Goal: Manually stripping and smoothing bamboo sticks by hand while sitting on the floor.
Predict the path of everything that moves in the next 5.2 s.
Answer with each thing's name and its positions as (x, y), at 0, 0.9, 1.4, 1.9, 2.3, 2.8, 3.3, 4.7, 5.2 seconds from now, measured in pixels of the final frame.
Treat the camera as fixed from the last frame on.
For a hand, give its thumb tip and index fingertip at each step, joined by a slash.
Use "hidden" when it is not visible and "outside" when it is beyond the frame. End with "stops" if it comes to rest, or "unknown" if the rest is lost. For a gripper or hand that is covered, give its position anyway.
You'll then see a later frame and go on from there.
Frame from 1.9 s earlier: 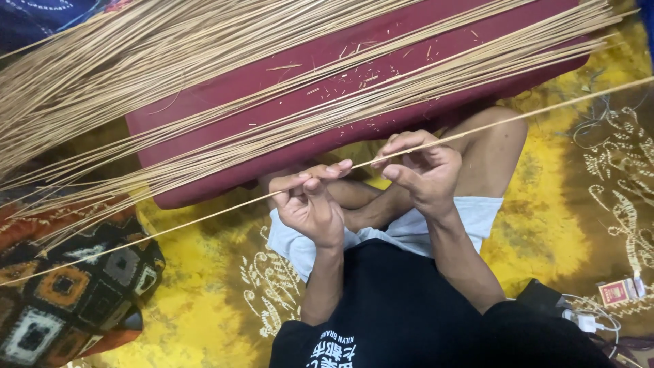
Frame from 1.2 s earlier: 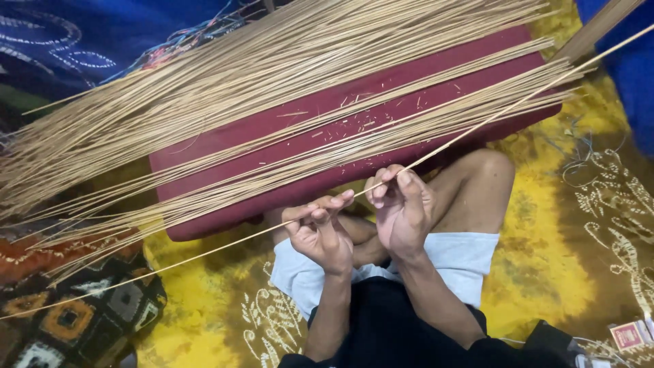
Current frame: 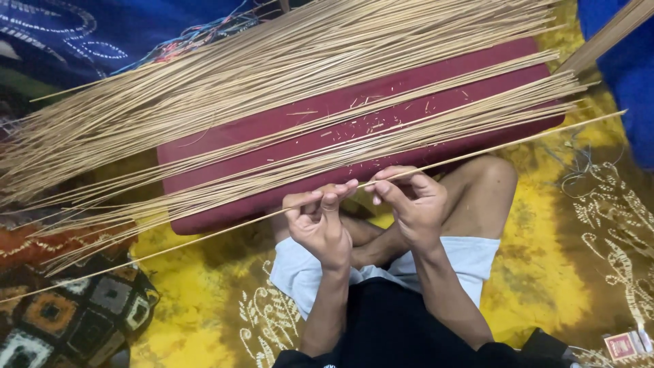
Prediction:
long thin bamboo stick: (312, 202) (310, 200) (316, 195) (292, 205) (274, 209) (260, 204) (247, 203) (232, 196) (229, 203)
left hand: (327, 189)/(319, 195) (321, 190)/(311, 196) (313, 190)/(307, 195) (342, 189)/(315, 195) (343, 187)/(320, 192) (324, 186)/(312, 188) (330, 183)/(321, 183) stops
right hand: (379, 183)/(380, 174) (375, 184)/(366, 178) (373, 181)/(359, 180) (408, 174)/(393, 176) (395, 178)/(386, 178) (405, 172)/(399, 173) (406, 166)/(395, 168) (408, 187)/(402, 182) (435, 171)/(412, 182)

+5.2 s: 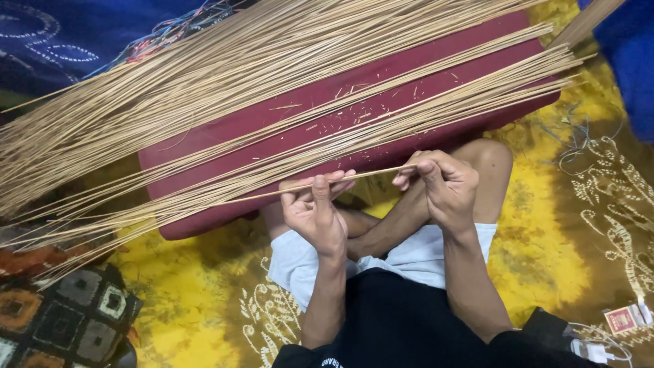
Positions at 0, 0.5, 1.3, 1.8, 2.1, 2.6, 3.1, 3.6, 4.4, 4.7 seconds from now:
long thin bamboo stick: (215, 204) (219, 221) (218, 212) (220, 214) (220, 214) (219, 212) (215, 205) (237, 184) (259, 187) (263, 190)
left hand: (316, 176)/(311, 181) (327, 177)/(319, 183) (320, 177)/(314, 183) (320, 178)/(313, 182) (320, 177)/(314, 181) (318, 177)/(313, 181) (317, 178)/(311, 180) (324, 175)/(324, 175) (302, 195)/(278, 151) (316, 178)/(318, 171)
right hand: (423, 159)/(401, 171) (399, 161)/(389, 169) (370, 199)/(378, 148) (425, 153)/(419, 155) (411, 159)/(408, 162) (361, 206)/(362, 215) (380, 201)/(376, 197) (456, 132)/(440, 145) (508, 114)/(491, 126) (495, 128)/(476, 128)

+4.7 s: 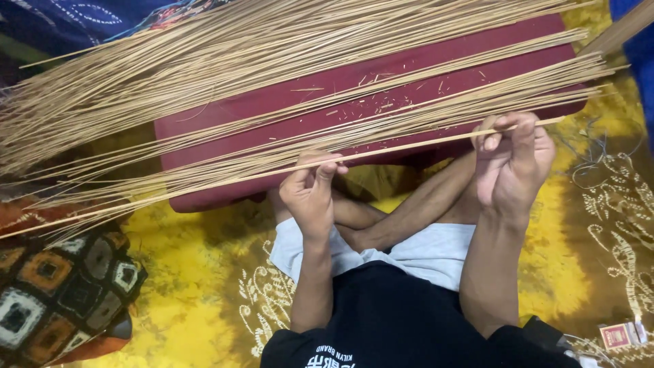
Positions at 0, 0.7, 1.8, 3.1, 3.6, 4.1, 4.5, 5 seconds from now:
long thin bamboo stick: (281, 171) (315, 147) (319, 164) (331, 171) (326, 180) (326, 179) (333, 180) (337, 184)
left hand: (336, 163)/(338, 157) (376, 186)/(381, 185) (336, 158)/(339, 152) (318, 172)/(322, 166) (321, 175)/(326, 171) (310, 181)/(317, 175) (314, 182)/(321, 177) (325, 185)/(330, 180)
right hand: (525, 128)/(505, 127) (523, 109)/(503, 114) (394, 158)/(390, 154) (390, 158)/(383, 163) (397, 158)/(379, 162) (414, 161)/(401, 150) (411, 168)/(406, 162) (411, 171)/(423, 171)

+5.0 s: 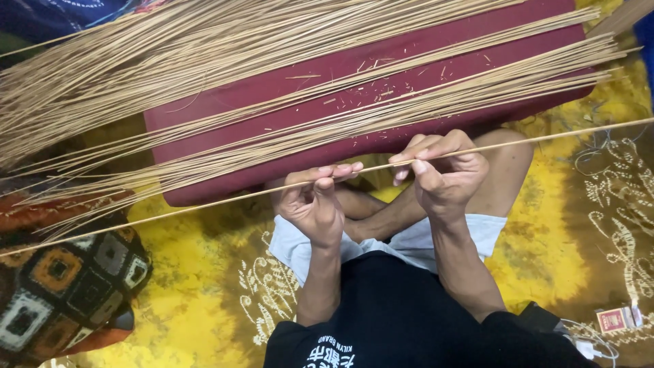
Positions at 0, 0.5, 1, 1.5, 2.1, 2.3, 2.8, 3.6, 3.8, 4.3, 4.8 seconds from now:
long thin bamboo stick: (335, 177) (337, 179) (338, 179) (335, 182) (326, 177) (324, 178) (313, 180) (317, 175) (318, 176) (310, 173) (311, 171)
left hand: (323, 177)/(328, 172) (325, 182)/(330, 175) (326, 183)/(330, 175) (328, 187)/(334, 178) (320, 181)/(325, 171) (319, 181)/(324, 173) (321, 181)/(325, 172) (328, 175)/(334, 167) (340, 173)/(346, 169) (339, 165)/(345, 162) (336, 159)/(331, 163)
right hand: (413, 162)/(425, 163) (404, 171)/(403, 160) (420, 170)/(406, 168) (384, 192)/(399, 162) (412, 169)/(403, 152) (389, 175)/(394, 157) (395, 160)/(389, 160) (387, 170)/(383, 148) (383, 164)/(383, 160) (459, 124)/(418, 130) (396, 160)/(394, 156)

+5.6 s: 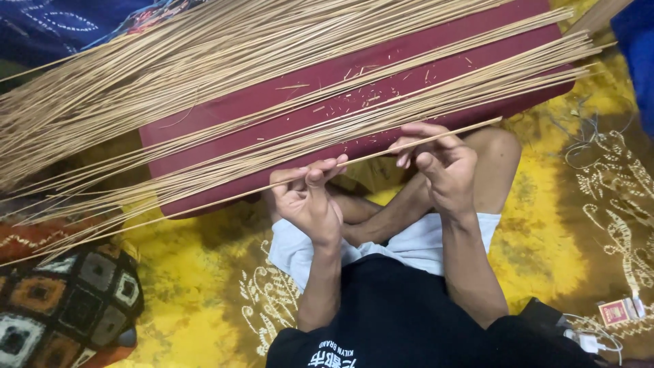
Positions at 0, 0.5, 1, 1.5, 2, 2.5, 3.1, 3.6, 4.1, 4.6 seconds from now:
long thin bamboo stick: (253, 191) (252, 193) (251, 196) (249, 192) (245, 193) (228, 197) (228, 211) (228, 206) (227, 202) (221, 188)
left hand: (310, 170)/(304, 173) (311, 169)/(304, 172) (313, 169)/(306, 174) (310, 168)/(302, 173) (325, 168)/(308, 171) (317, 167)/(304, 172) (329, 167)/(314, 175) (319, 166)/(307, 174) (318, 165)/(307, 172) (332, 160)/(317, 158)
right hand: (421, 157)/(407, 126) (408, 147)/(397, 135) (372, 162)/(364, 172) (372, 170)/(381, 181) (407, 139)/(393, 142) (393, 156)/(390, 149) (428, 132)/(423, 138) (438, 142)/(427, 119) (382, 164)/(379, 171) (422, 138)/(409, 137)

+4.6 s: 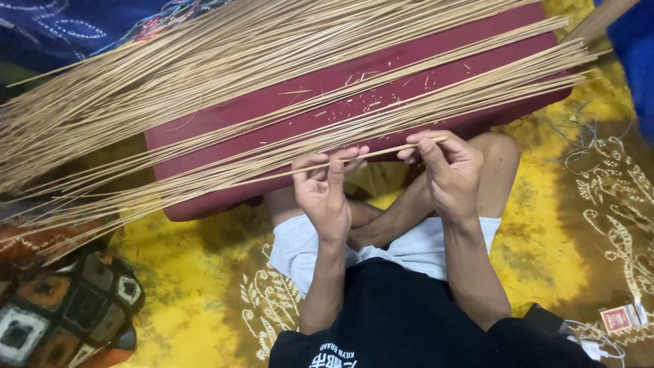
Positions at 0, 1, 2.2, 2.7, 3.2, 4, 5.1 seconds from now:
long thin bamboo stick: (227, 186) (320, 93) (295, 103) hidden hidden hidden hidden
long thin bamboo stick: hidden hidden hidden hidden (308, 48) (344, 109) (340, 148)
left hand: (336, 159)/(321, 158) (160, 142)/(167, 146) (243, 129)/(234, 117) (242, 101)/(238, 97) (239, 85)/(238, 84) (212, 137)/(230, 127) (291, 165)/(312, 155)
right hand: (423, 138)/(412, 138) (558, 19)/(578, 19) (456, 71)/(453, 52) (415, 38)/(412, 16) (400, 3)/(398, 5) (509, 47)/(472, 58) (462, 114)/(448, 126)

